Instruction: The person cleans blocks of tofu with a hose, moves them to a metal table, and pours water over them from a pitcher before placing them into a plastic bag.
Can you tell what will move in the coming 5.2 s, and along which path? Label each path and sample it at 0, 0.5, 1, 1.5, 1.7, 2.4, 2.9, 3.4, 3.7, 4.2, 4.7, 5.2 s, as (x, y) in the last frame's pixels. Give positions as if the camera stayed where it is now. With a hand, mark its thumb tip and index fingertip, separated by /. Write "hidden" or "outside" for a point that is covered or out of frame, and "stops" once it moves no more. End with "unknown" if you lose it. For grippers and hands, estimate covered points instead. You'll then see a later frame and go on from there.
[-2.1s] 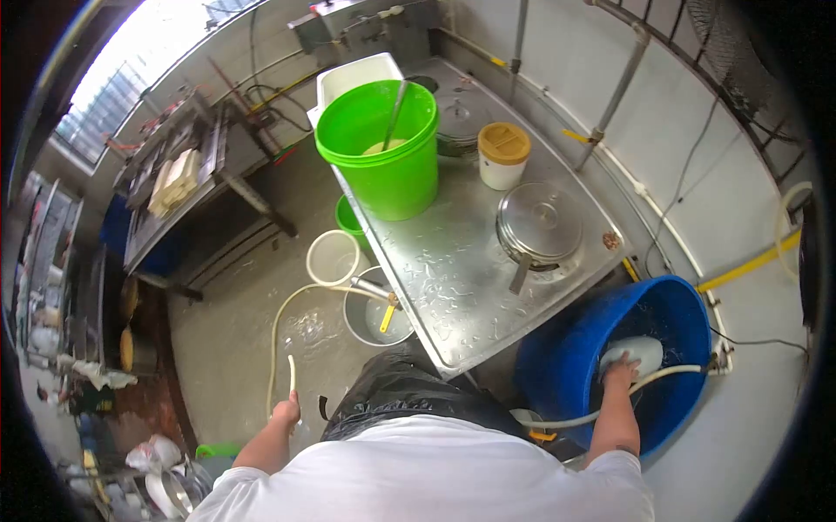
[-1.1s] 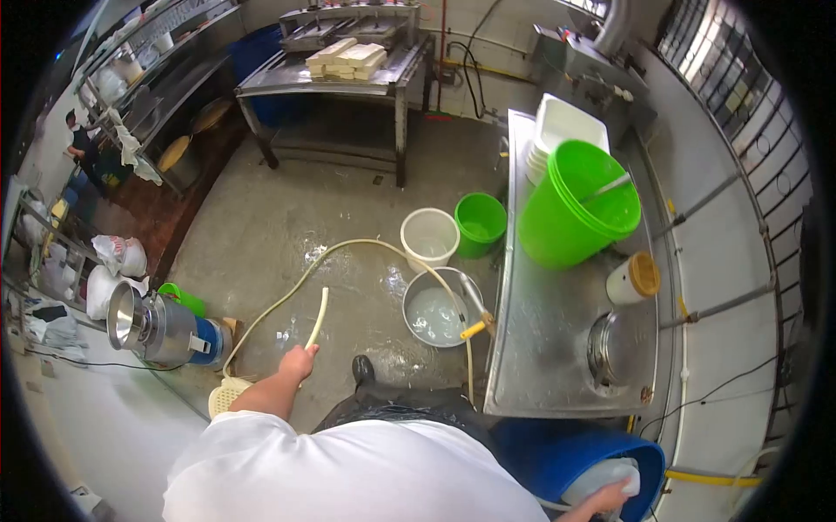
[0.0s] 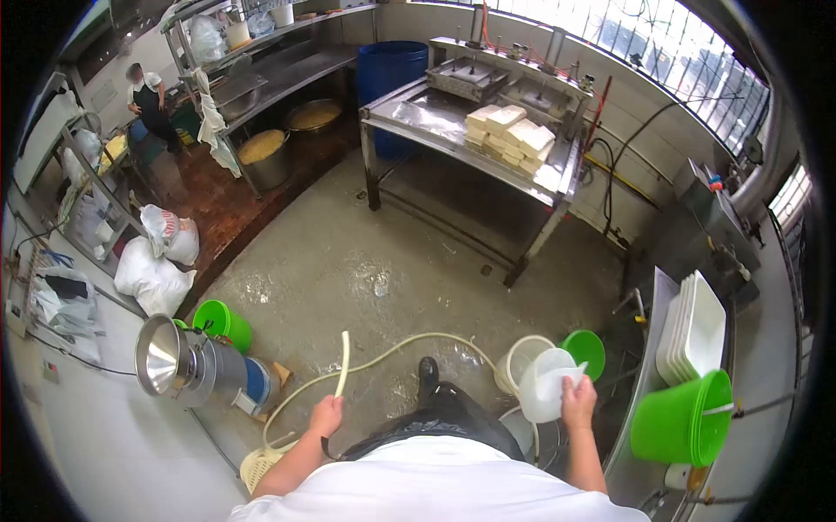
cream rubber hose: (342, 378) (327, 299) (336, 202) (312, 181) (313, 181) (342, 179) (377, 163) (391, 139) (367, 138) (380, 148) (333, 132) (337, 124)
white plastic pitcher: (549, 385) (481, 254) (406, 151) (379, 109) (364, 107) (419, 111) (498, 190) (587, 178) (503, 202) (427, 159) (380, 128) (370, 12)
left hand: (341, 395)/(337, 401) (325, 312)/(320, 327) (330, 210)/(325, 221) (306, 186)/(305, 196) (308, 185)/(306, 195) (334, 182)/(330, 191) (366, 163)/(361, 171) (381, 139)/(377, 147) (360, 140)/(356, 148) (371, 149)/(366, 154) (331, 136)/(326, 143) (330, 126)/(326, 134)
right hand: (566, 377)/(572, 377) (485, 249)/(495, 248) (405, 126)/(415, 123) (392, 82)/(395, 89) (378, 81)/(379, 89) (462, 108)/(455, 110) (499, 165)/(512, 174) (557, 151)/(560, 154) (497, 180)/(511, 185) (438, 166)/(441, 163) (402, 118)/(404, 122) (380, 88)/(383, 92)

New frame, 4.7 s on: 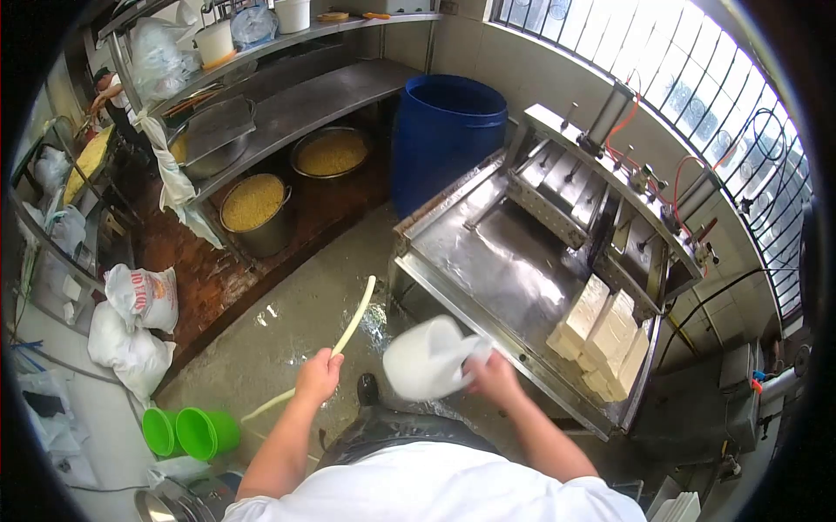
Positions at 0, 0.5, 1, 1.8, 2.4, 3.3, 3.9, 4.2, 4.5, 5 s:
cream rubber hose: (346, 337) (373, 332) (390, 356) (406, 353) (432, 355) (424, 328) (451, 346) (422, 309) (392, 304) (318, 321)
white plastic pitcher: (431, 359) (448, 50) hidden hidden hidden hidden hidden hidden hidden hidden
left hand: (341, 354)/(332, 358) (340, 318)/(333, 322) (381, 324)/(363, 326) (431, 332)/(409, 332) (457, 337)/(441, 335) (515, 349)/(503, 347) (460, 341)/(461, 314) (430, 347)/(426, 325) (294, 405)/(282, 403) (234, 476)/(238, 484)
right hand: (473, 355)/(473, 352) (442, 260)/(445, 261) (459, 307)/(455, 305) (510, 348)/(510, 352) (489, 365)/(491, 366) (513, 351)/(521, 347) (511, 352)/(518, 347) (511, 350)/(515, 344) (503, 352)/(514, 345) (359, 382)/(367, 377)

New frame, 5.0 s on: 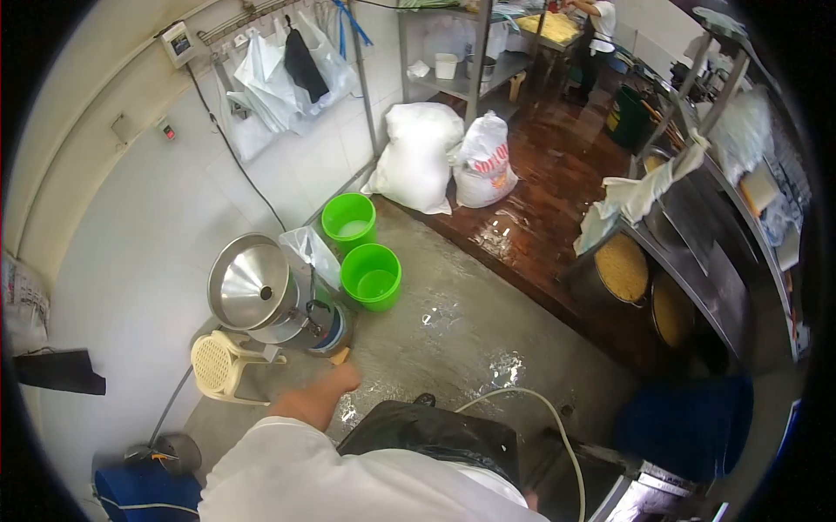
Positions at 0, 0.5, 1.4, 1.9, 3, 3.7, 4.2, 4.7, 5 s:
white plastic bag: (265, 81) (265, 81) (262, 76) (378, 138) (584, 421) (655, 434) (664, 448) (689, 402) (664, 499)
left hand: (364, 372)/(353, 372) (382, 314)/(368, 323) (284, 92)/(279, 108) (400, 187)/(397, 194) (565, 402)/(560, 401) (666, 418)/(656, 427) (671, 429)/(666, 428) (667, 436)/(660, 432) (650, 496)/(644, 495)
right hand: (517, 484)/(520, 486) (537, 376)/(540, 380) (537, 359)/(541, 367) (513, 323)/(519, 328) (584, 428)/(577, 422) (616, 467)/(609, 462) (634, 480)/(629, 474) (618, 501)/(614, 499) (630, 508)/(623, 509)

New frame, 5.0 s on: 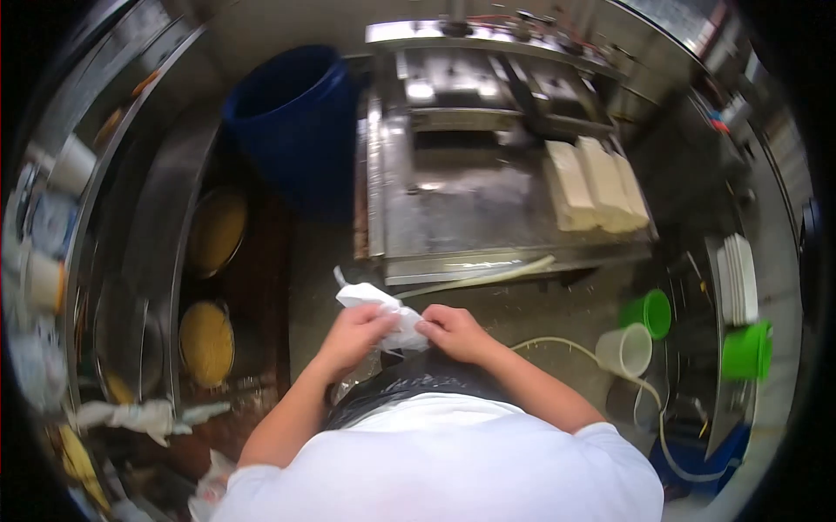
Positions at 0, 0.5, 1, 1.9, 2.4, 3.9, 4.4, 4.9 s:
white plastic bag: (385, 317) (450, 279) (440, 221) (476, 165) (496, 196) (465, 197) (463, 225) (458, 218)
left hand: (391, 313)/(394, 318) (360, 215)/(377, 217) (496, 271)/(502, 262) (414, 212)/(418, 184) (444, 217)/(442, 211) (465, 238)/(459, 213) (471, 266)/(462, 263) (449, 232)/(433, 207)
right hand: (421, 324)/(426, 323) (524, 309)/(531, 299) (510, 241)/(512, 228) (532, 215)/(532, 192) (551, 190)/(546, 174) (521, 187)/(533, 165) (485, 228)/(480, 215) (492, 227)/(480, 212)

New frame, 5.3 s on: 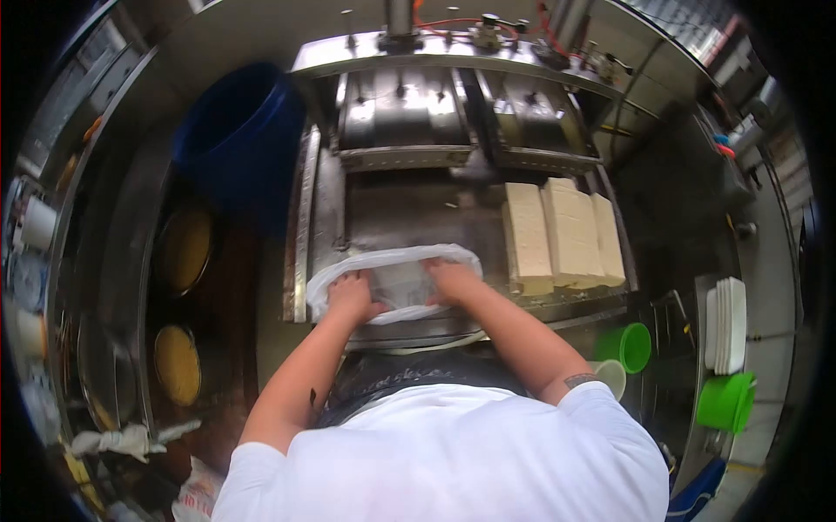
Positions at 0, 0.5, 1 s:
left hand: (383, 308)/(362, 265) (386, 298)/(372, 281) (402, 304)/(392, 289)
right hand: (430, 298)/(425, 252) (489, 274)/(500, 245) (510, 243)/(531, 209)

